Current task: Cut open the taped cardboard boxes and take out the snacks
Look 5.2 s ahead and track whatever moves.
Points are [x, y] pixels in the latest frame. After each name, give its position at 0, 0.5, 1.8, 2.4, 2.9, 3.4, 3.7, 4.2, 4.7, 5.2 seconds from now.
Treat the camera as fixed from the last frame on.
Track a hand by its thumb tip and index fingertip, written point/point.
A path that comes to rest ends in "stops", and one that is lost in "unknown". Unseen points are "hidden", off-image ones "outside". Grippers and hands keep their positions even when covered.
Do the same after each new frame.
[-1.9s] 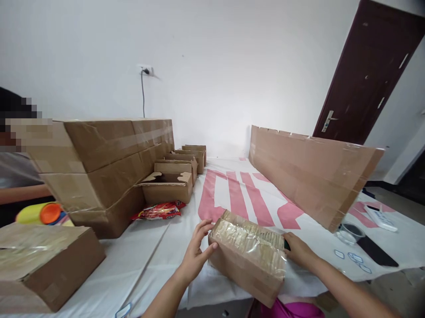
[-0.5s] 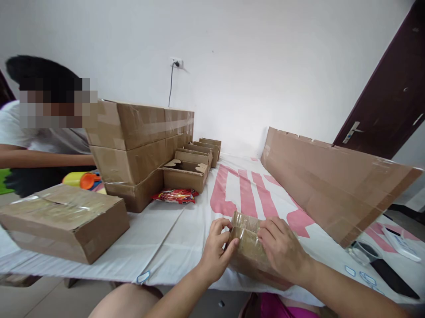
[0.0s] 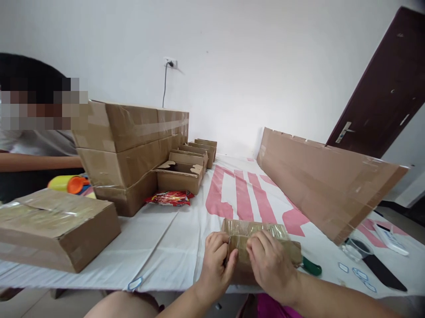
piece of clear tape: hidden hidden hidden hidden hidden hidden [249, 235] [251, 226] [292, 205] hidden
left hand: [232, 248]/[233, 257] [232, 242]/[235, 253] [243, 253]/[240, 240] [242, 251]/[242, 238] [240, 249]/[243, 244] [239, 248]/[244, 241] [239, 247]/[244, 239] [238, 243]/[240, 234] [234, 249]/[233, 236] [234, 254]/[237, 246]
right hand: [252, 244]/[249, 254] [260, 231]/[248, 240] [251, 239]/[249, 244] [251, 229]/[251, 233] [254, 255]/[247, 253] [248, 234]/[244, 239] [250, 222]/[251, 228] [253, 212]/[254, 217] [293, 198]/[293, 203] [339, 285]/[335, 290]

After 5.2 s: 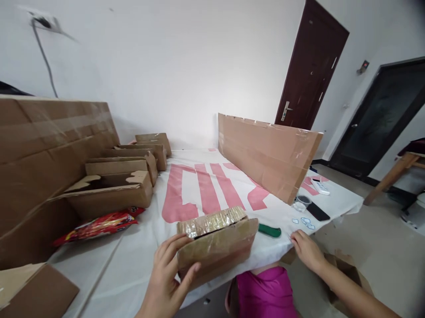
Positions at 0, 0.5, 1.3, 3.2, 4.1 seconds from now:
small taped cardboard box: [216, 246] [221, 250] [225, 245] [130, 225] [127, 230]
purple packet: hidden [220, 245] [220, 245] [222, 210] [207, 190]
left hand: [195, 262]/[197, 252] [192, 270]/[206, 271] [194, 272]/[206, 267] [103, 249]/[58, 235] [207, 202]/[196, 191]
right hand: [294, 237]/[292, 242] [274, 219]/[270, 218] [228, 226]/[225, 203] [236, 204]/[234, 208] [211, 203]/[217, 188]

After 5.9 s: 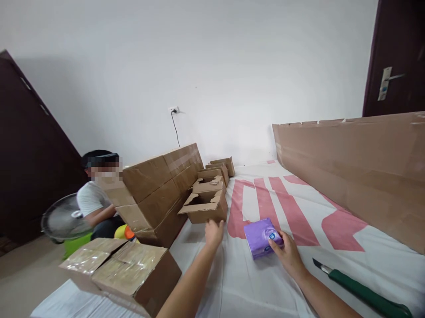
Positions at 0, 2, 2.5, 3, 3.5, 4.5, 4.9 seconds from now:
taped cardboard box: [138, 278] [159, 276] [188, 268] [242, 250] [242, 250] [242, 250] [251, 258]
long taped cardboard box: [90, 261] [90, 261] [90, 261] [99, 268] [108, 287] [161, 269] [158, 273]
purple packet: [262, 238] [204, 227] stops
left hand: [225, 219]/[221, 214] [124, 265]/[137, 263] [162, 292]/[161, 295] [130, 256]/[120, 249] [84, 309]/[90, 292] [154, 299]/[154, 287] [237, 292]/[219, 245]
right hand: [271, 240]/[274, 234] [266, 261]/[266, 263] [265, 251]/[264, 254] [275, 240]/[271, 244] [271, 243]/[271, 247] [275, 237]/[273, 233] [279, 240]/[274, 245]

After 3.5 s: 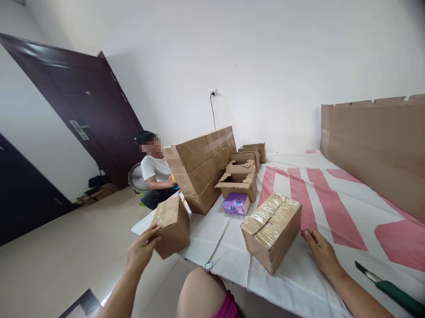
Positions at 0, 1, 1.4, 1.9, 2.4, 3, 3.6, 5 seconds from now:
taped cardboard box: [272, 230] [272, 230] [281, 238] [288, 250] [287, 250] [288, 250] [288, 251] [284, 254]
long taped cardboard box: [171, 226] [204, 224] [200, 227] stops
green utility knife: [395, 292] [395, 292] [395, 292] [389, 285] [295, 226] [317, 232] hidden hidden
left hand: [159, 235]/[160, 226] [201, 243]/[201, 235] [268, 260]/[252, 219] [262, 265]/[249, 225] [262, 267]/[251, 229] [262, 262]/[253, 229] [263, 264]/[254, 227] [249, 258]/[250, 229]
right hand: [304, 231]/[302, 234] [309, 227]/[306, 222] [316, 230]/[307, 233] [412, 302]/[388, 282] [312, 229]/[300, 218] [329, 235]/[321, 230] [304, 235]/[295, 229] [305, 257]/[303, 233]

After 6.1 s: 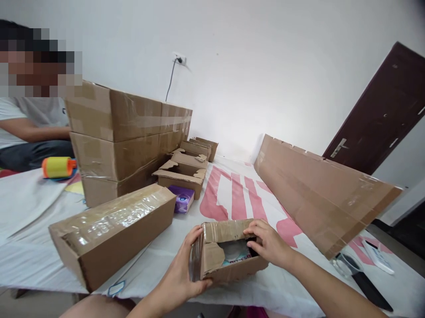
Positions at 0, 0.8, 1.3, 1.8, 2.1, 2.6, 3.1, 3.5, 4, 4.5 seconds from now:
left hand: [208, 277]/[202, 231] [209, 272]/[202, 228] [208, 273]/[201, 229] [208, 271]/[202, 228] [209, 267]/[203, 226] stops
right hand: [250, 242]/[243, 235] [237, 235]/[232, 224] [232, 234]/[230, 227] [258, 222]/[256, 221] [252, 241]/[250, 230] [248, 233]/[242, 232] [244, 235]/[242, 233] [246, 233]/[242, 231] [244, 231]/[244, 235] [242, 229]/[242, 232]

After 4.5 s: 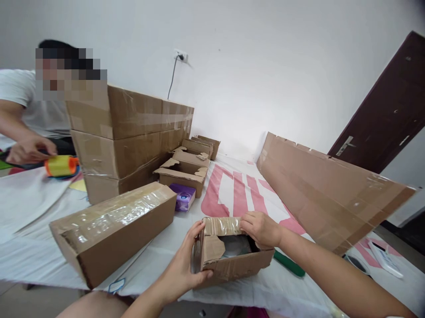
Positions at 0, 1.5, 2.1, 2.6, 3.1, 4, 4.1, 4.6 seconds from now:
piece of clear tape: hidden hidden hidden hidden [245, 224] [244, 237] [244, 237] [284, 230]
left hand: [211, 268]/[205, 225] [210, 271]/[203, 226] [210, 270]/[205, 226] [208, 274]/[205, 227] [207, 277]/[206, 228] [208, 272]/[206, 228] stops
right hand: [243, 228]/[243, 232] [239, 228]/[240, 231] [240, 213]/[248, 226] [238, 222]/[239, 224] [245, 214]/[247, 219] [248, 247]/[251, 249] [250, 247]/[253, 248] [287, 225]/[288, 228]

